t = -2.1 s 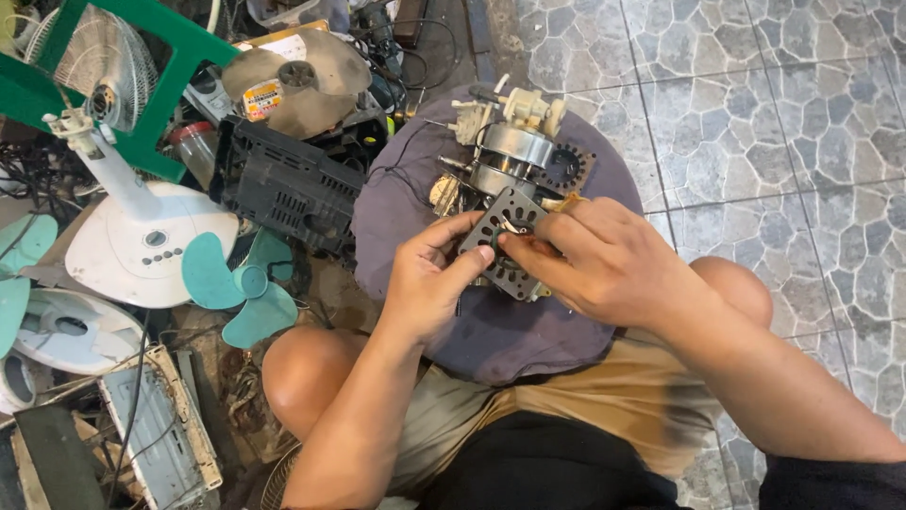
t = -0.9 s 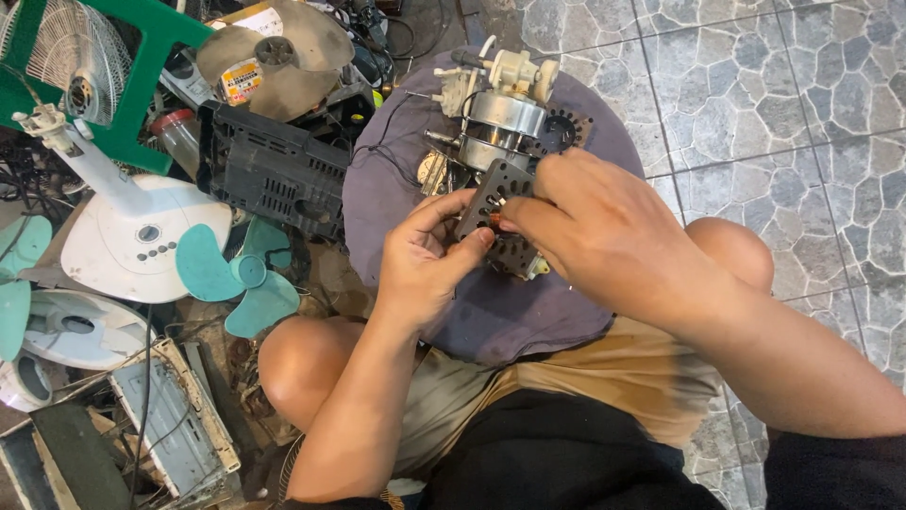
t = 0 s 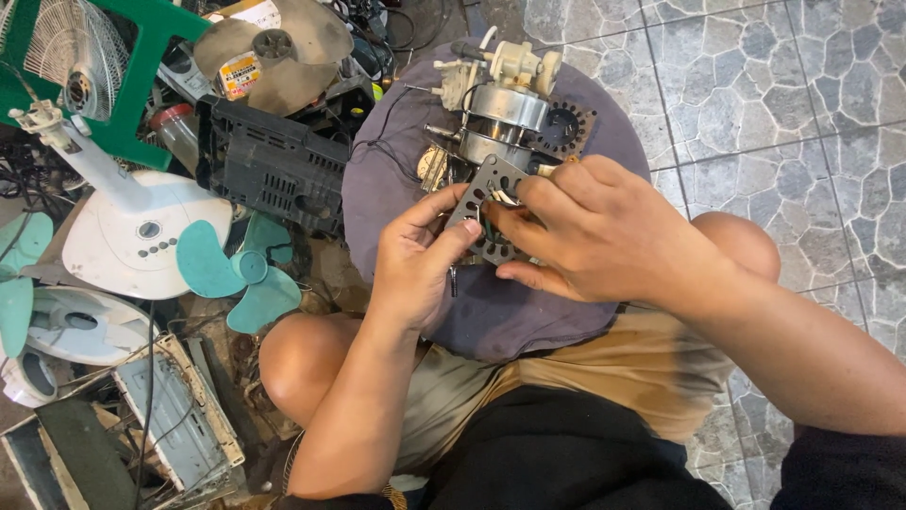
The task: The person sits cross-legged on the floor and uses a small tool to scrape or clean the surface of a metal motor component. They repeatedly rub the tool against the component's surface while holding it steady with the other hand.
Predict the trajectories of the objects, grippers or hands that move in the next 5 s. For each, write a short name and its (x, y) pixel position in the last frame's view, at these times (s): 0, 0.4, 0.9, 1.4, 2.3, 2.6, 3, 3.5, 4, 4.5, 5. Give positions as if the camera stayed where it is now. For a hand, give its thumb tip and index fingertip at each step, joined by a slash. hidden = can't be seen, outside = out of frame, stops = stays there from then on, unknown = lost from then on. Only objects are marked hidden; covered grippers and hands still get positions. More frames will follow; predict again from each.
square slotted metal stator core: (495, 211) (506, 208) (509, 209) (514, 217) (515, 209) (513, 200) (513, 215) stops
right hand: (496, 276)/(498, 207) (499, 273)/(511, 216) (522, 237)/(518, 214) (505, 210)/(507, 198) (503, 210)/(519, 208) (509, 251)/(513, 241) (500, 197)/(509, 195) (510, 193)/(522, 181) (539, 220)/(522, 211) (532, 247)/(509, 223) (532, 231)/(517, 218)

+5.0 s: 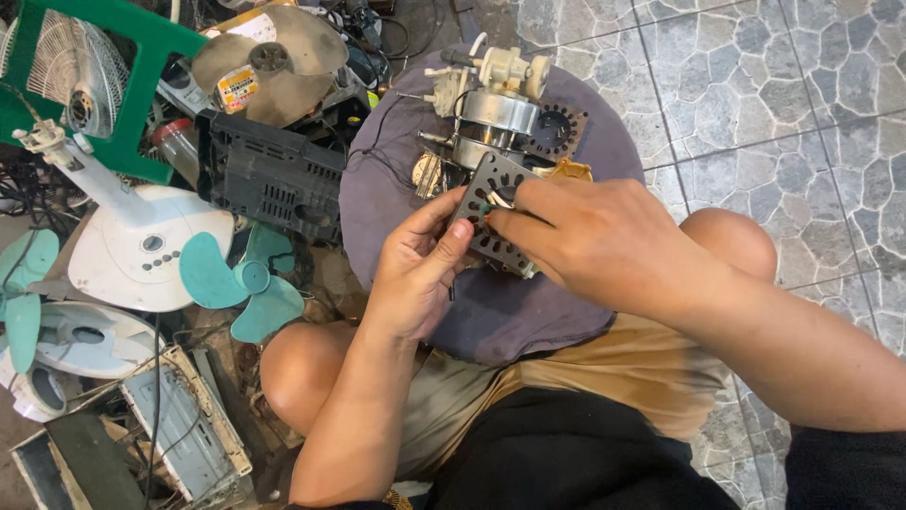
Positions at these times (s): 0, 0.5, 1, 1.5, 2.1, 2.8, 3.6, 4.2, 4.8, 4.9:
square slotted metal stator core: (501, 213) (500, 214) (497, 211) (500, 216) (510, 235) (501, 247) (491, 247) (493, 243) (499, 236) (500, 233)
left hand: (463, 228)/(464, 190) (463, 231)/(470, 191) (464, 234)/(465, 190) (469, 236)/(469, 192) (478, 239)/(484, 202) (488, 255)/(476, 217) (474, 256)/(471, 223) (473, 253)/(471, 215) stops
right hand: (522, 230)/(507, 218) (517, 244)/(517, 229) (508, 239)/(506, 217) (499, 224)/(495, 209) (505, 207)/(510, 196) (509, 216)/(513, 207) (504, 303)/(492, 248) (494, 297)/(505, 249) (516, 256)/(514, 238) (512, 258)/(508, 240)

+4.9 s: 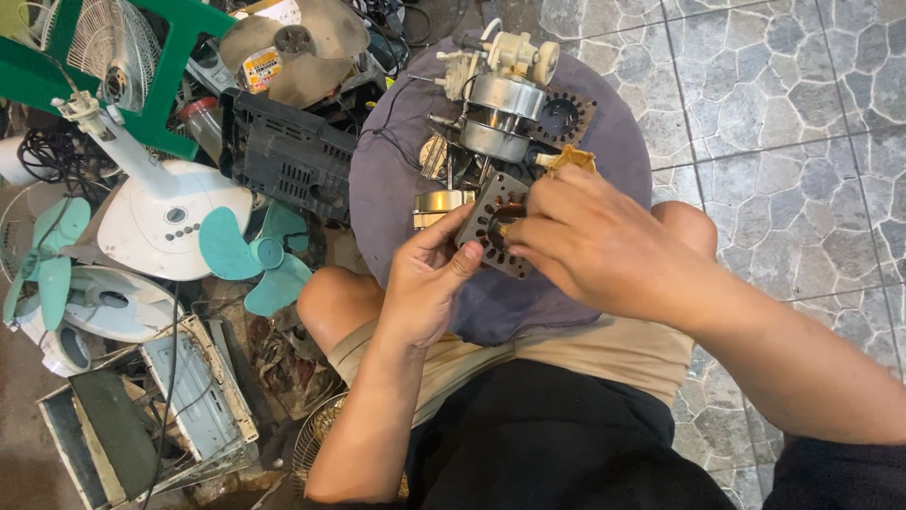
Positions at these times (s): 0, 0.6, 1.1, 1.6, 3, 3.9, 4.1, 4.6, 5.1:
square slotted metal stator core: (504, 225) (514, 239) (507, 249) (492, 232) (501, 225) (505, 249) (501, 249) (492, 233) (497, 238)
small yellowish piece of sandpaper: (505, 231) (518, 245) (517, 247) (509, 227) hidden hidden hidden (503, 239) (511, 223)
left hand: (478, 246)/(472, 203) (489, 254)/(489, 210) (499, 257)/(494, 214) (473, 242)/(468, 208) (474, 246)/(473, 202) (486, 256)/(487, 217) (494, 262)/(488, 213) (481, 247)/(474, 209) (475, 247)/(474, 209)
right hand: (513, 251)/(510, 232) (505, 219)/(510, 213) (504, 213)/(517, 209) (523, 236)/(500, 233) (508, 242)/(515, 230) (502, 213)/(504, 204) (499, 211)/(504, 204) (506, 223)/(498, 213) (517, 272)/(502, 234)

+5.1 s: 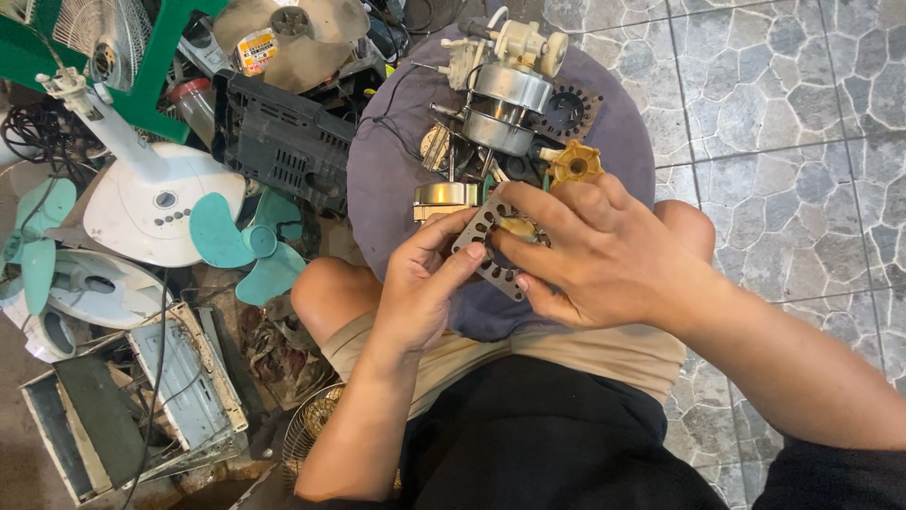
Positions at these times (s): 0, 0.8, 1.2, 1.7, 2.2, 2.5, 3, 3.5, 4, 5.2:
square slotted metal stator core: (503, 241) (504, 238) (505, 238) (496, 233) (499, 224) (502, 225) (505, 222) (511, 225) (511, 244) (519, 245)
right hand: (522, 278)/(509, 237) (513, 238)/(520, 233) (511, 212)/(510, 213) (528, 235)/(519, 231) (502, 272)/(499, 230) (506, 266)/(516, 240) (519, 240)/(511, 223) (511, 225)/(509, 215) (505, 210)/(512, 201) (504, 212)/(510, 206)

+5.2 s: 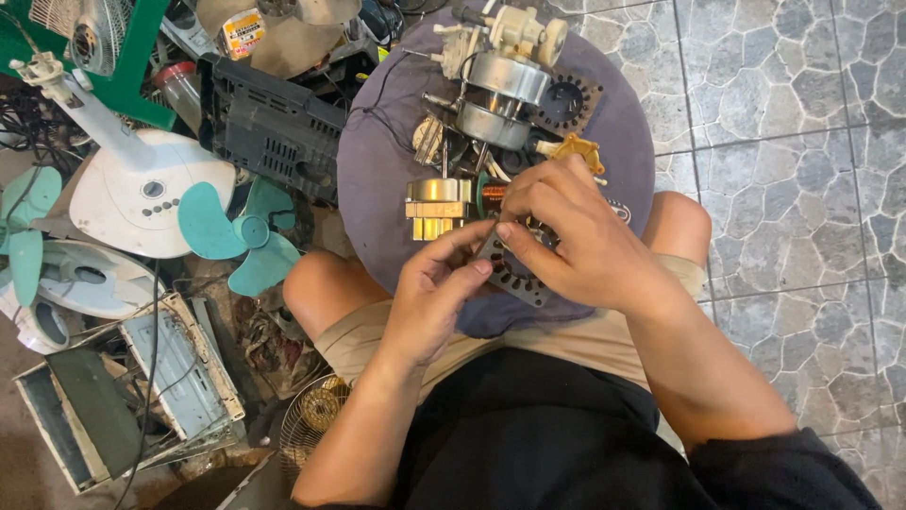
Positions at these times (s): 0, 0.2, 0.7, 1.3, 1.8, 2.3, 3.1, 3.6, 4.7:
square slotted metal stator core: (517, 261) (515, 268) (506, 257) (500, 259) (506, 256) (504, 260) (495, 255) (492, 247) (506, 242)
left hand: (486, 264)/(492, 224) (502, 268)/(496, 225) (482, 263)/(475, 219) (479, 266)/(476, 229) (473, 269)/(479, 226) (485, 273)/(478, 228) (473, 259)/(468, 220) (469, 254)/(462, 215) (475, 264)/(473, 215)
right hand: (501, 230)/(508, 222) (502, 235)/(507, 228) (536, 262)/(518, 261) (498, 331)/(503, 268) (502, 325)/(510, 264) (516, 270)/(526, 257) (525, 252)/(512, 249) (505, 296)/(506, 259) (514, 262)/(514, 240)

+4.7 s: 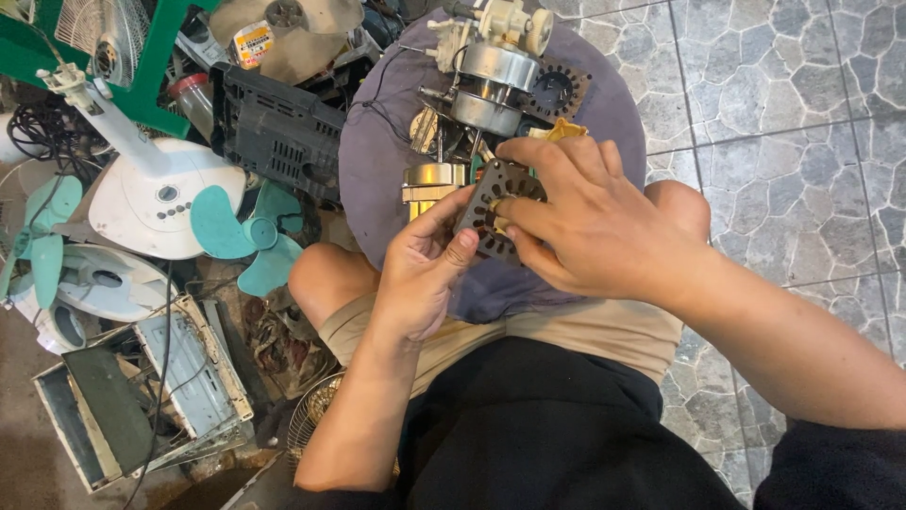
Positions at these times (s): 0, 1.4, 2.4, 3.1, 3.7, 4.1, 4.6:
square slotted metal stator core: (503, 213) (513, 227) (530, 238) (506, 227) (501, 220) (504, 218) (509, 215)
left hand: (473, 235)/(471, 190) (478, 232)/(480, 193) (502, 257)/(496, 222) (473, 235)/(478, 219) (467, 230)/(472, 212) (471, 237)/(475, 202) (478, 238)/(478, 217)
right hand: (510, 230)/(510, 210) (490, 186)/(500, 178) (488, 218)/(514, 211) (521, 211)/(493, 209) (505, 236)/(495, 218) (500, 242)/(501, 234) (507, 232)/(520, 227)

